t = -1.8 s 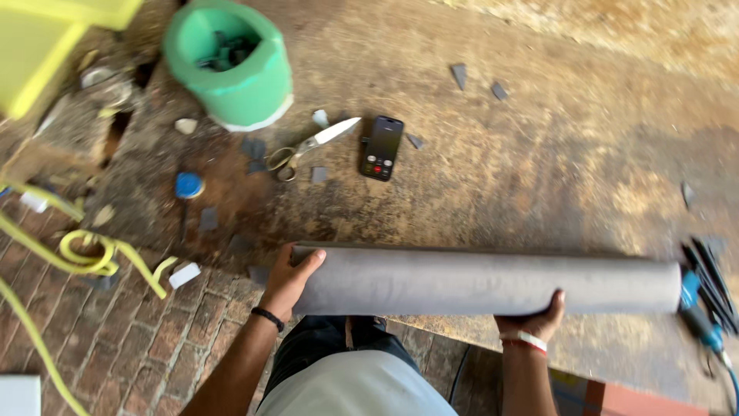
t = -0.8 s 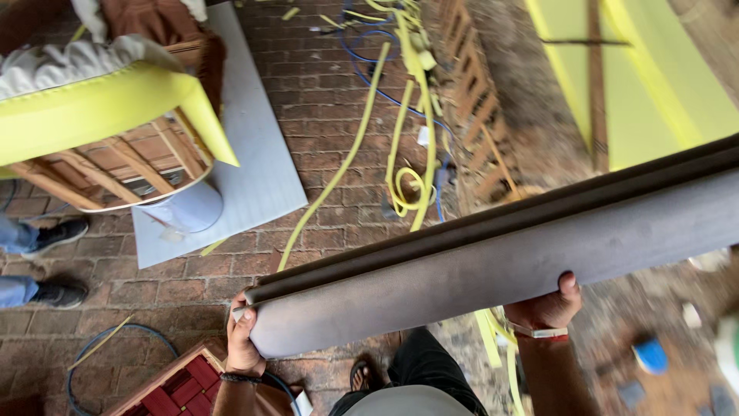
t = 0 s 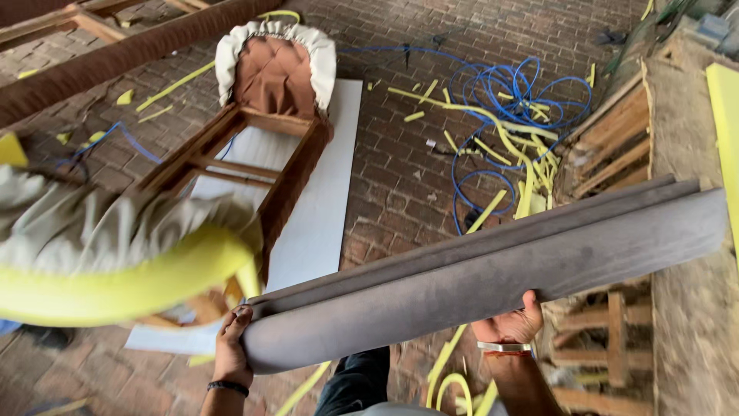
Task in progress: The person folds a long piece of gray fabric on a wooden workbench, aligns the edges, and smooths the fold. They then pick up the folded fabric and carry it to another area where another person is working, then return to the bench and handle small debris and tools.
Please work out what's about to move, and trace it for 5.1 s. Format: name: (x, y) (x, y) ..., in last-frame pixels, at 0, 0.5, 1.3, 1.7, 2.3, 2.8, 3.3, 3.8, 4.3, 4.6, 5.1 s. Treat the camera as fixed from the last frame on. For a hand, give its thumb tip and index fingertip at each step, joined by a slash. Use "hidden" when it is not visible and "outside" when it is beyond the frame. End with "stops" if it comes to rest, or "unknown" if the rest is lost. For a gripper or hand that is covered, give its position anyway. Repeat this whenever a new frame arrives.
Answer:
stack of long gray fabric-covered panels: (491, 275) (479, 186) (480, 59) (517, 39) (558, 1) outside outside (725, 4) outside outside outside
left hand: (247, 314)/(250, 309) (304, 122)/(307, 122) outside outside outside outside outside outside outside outside outside
right hand: (531, 294)/(514, 262) (505, 125)/(497, 118) outside outside outside outside outside outside outside outside outside

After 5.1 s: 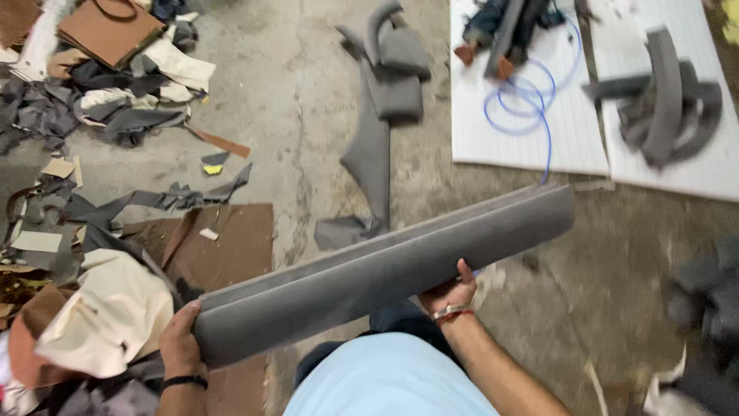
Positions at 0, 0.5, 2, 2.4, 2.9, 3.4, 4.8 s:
stack of long gray fabric-covered panels: (390, 273) (402, 187) (390, 72) (390, 72) (390, 72) hidden hidden
left hand: (189, 305)/(199, 302) (290, 213)/(279, 212) (442, 91)/(440, 97) (414, 163)/(410, 167) (425, 330)/(419, 331) outside outside
right hand: (458, 262)/(437, 249) (455, 89)/(430, 107) (436, 73)/(435, 83) (445, 109)/(443, 114) (356, 201)/(354, 207) (302, 354)/(303, 356) outside

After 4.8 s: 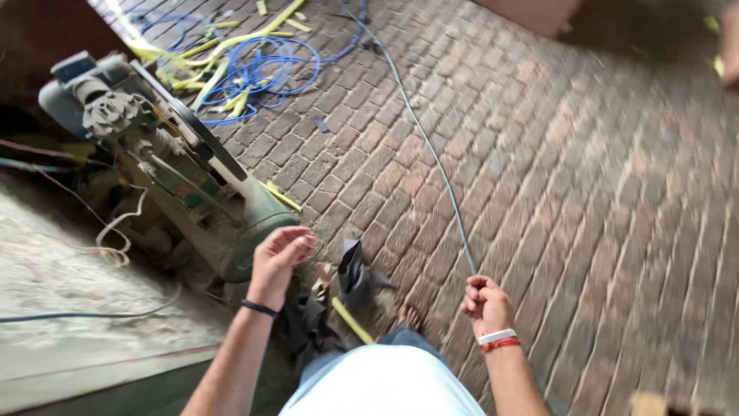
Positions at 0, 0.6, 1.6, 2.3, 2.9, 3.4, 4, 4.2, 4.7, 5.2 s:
left hand: (302, 238)/(306, 231) (278, 88)/(278, 87) outside outside outside outside outside outside outside outside
right hand: (479, 292)/(474, 279) (409, 76)/(403, 73) outside outside outside outside outside outside outside outside

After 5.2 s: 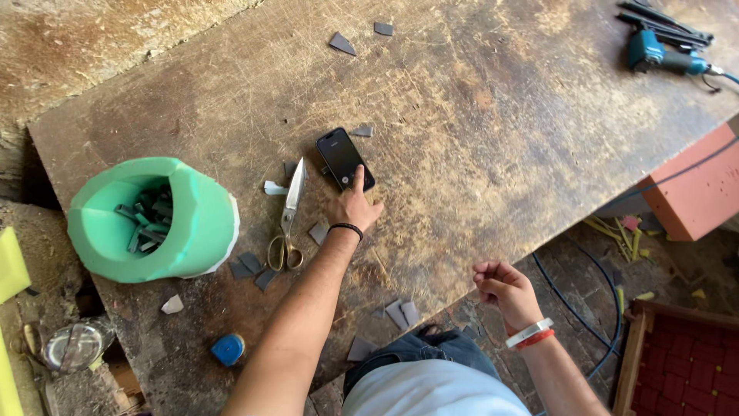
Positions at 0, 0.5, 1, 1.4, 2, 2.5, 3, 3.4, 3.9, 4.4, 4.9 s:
black smartphone: (345, 161) (337, 155) (321, 160) (322, 153) (384, 168) (472, 207) (532, 306) hidden hidden hidden hidden
brass-handled scissors: (289, 217) (289, 217) (289, 217) (260, 210) (270, 211) stops
small dark gray fabric scrap: (300, 343) (300, 343) (300, 343) (300, 343) (300, 343) (300, 343) (300, 343) (300, 343) (300, 343) (284, 343) hidden
angular gray fabric scrap: (361, 349) (361, 349) (361, 349) (361, 349) (361, 349) (361, 349) (361, 349) (361, 349) (361, 349) (328, 336) hidden
overlapping gray fabric strips: (402, 314) (402, 314) (402, 314) (402, 314) (402, 314) (402, 314) (402, 314) (402, 314) (402, 314) (372, 306) (378, 375)
left hand: (381, 204)/(358, 164) (356, 178)/(318, 165) (310, 212)/(289, 212) (282, 249)/(264, 247) (342, 260)/(344, 256) (466, 309)/(460, 309) (495, 315)/(481, 309) (506, 309)/(493, 312) (497, 310)/(483, 305) (342, 328)/(287, 306) (306, 339)/(296, 321)
right hand: (481, 282)/(478, 269) (499, 225)/(492, 217) (490, 174)/(482, 168) (332, 180)/(353, 144) (393, 183)/(377, 172) (508, 183)/(450, 197) (541, 305)/(520, 288) (560, 327)/(545, 320) (525, 313)/(521, 313) (389, 321)/(363, 285) (382, 335)/(379, 313)

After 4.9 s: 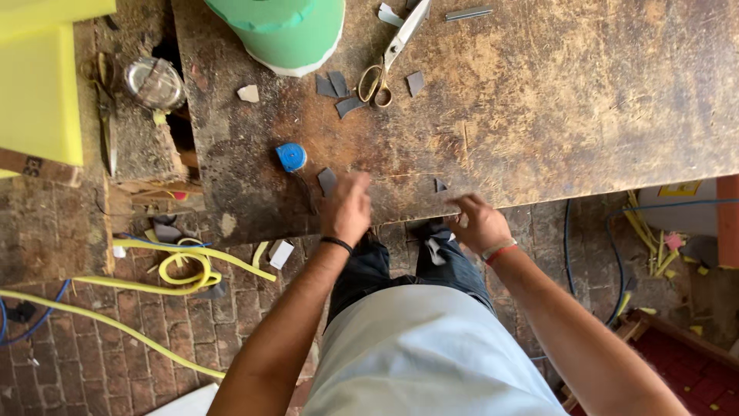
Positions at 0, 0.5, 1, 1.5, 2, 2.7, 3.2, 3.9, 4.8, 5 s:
small triangular gray fabric scrap: outside outside outside outside outside (469, 46) hidden hidden hidden hidden
rectangular gray fabric scrap: (415, 82) (415, 82) (412, 93) (422, 117) hidden hidden hidden hidden hidden hidden
dark gray fabric scrap: outside outside outside outside (403, 6) (423, 46) hidden hidden hidden hidden
bunch of gray fabric scraps: (337, 91) (337, 91) (343, 104) (419, 111) (387, 9) (413, 56) (469, 144) (619, 304) hidden hidden
left hand: (370, 197)/(368, 177) (385, 207)/(386, 186) (343, 109)/(341, 104) (417, 125)/(426, 100) (391, 17)/(385, 19) (407, 61)/(410, 76) (466, 122)/(469, 134) (601, 310)/(618, 280) (539, 8)/outside outside
right hand: (443, 223)/(445, 204) (425, 231)/(421, 220) (412, 111)/(407, 85) (420, 109)/(417, 111) (498, 3)/outside (469, 65)/(470, 58) (468, 153)/(473, 145) (612, 274)/(590, 270) (647, 161)/(638, 162) (614, 110)/(605, 110)

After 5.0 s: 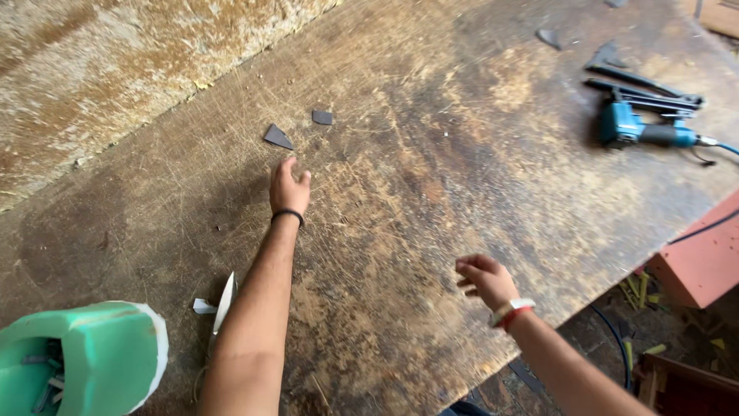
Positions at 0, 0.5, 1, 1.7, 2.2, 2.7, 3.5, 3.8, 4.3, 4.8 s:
wedge-shaped gray fabric scrap: (277, 138) (289, 154) hidden hidden (341, 251) (634, 371) hidden hidden hidden hidden
squarish gray fabric scrap: (322, 117) (318, 120) (349, 190) hidden hidden (691, 388) hidden hidden hidden hidden
left hand: (309, 171)/(294, 156) (290, 150)/(289, 140) (319, 200)/(325, 192) (336, 234)/(336, 222) (350, 250)/(347, 244) (624, 365)/(624, 349) (489, 220)/(480, 207) (423, 149)/(418, 136) (430, 146)/(429, 137) (435, 144)/(432, 145)
right hand: (460, 265)/(456, 262) (321, 160)/(323, 130) (357, 205)/(351, 195) (385, 226)/(380, 212) (474, 272)/(465, 265) (679, 377)/(671, 372) outside (552, 213)/(544, 208) (512, 225)/(507, 225) (548, 251)/(541, 249)

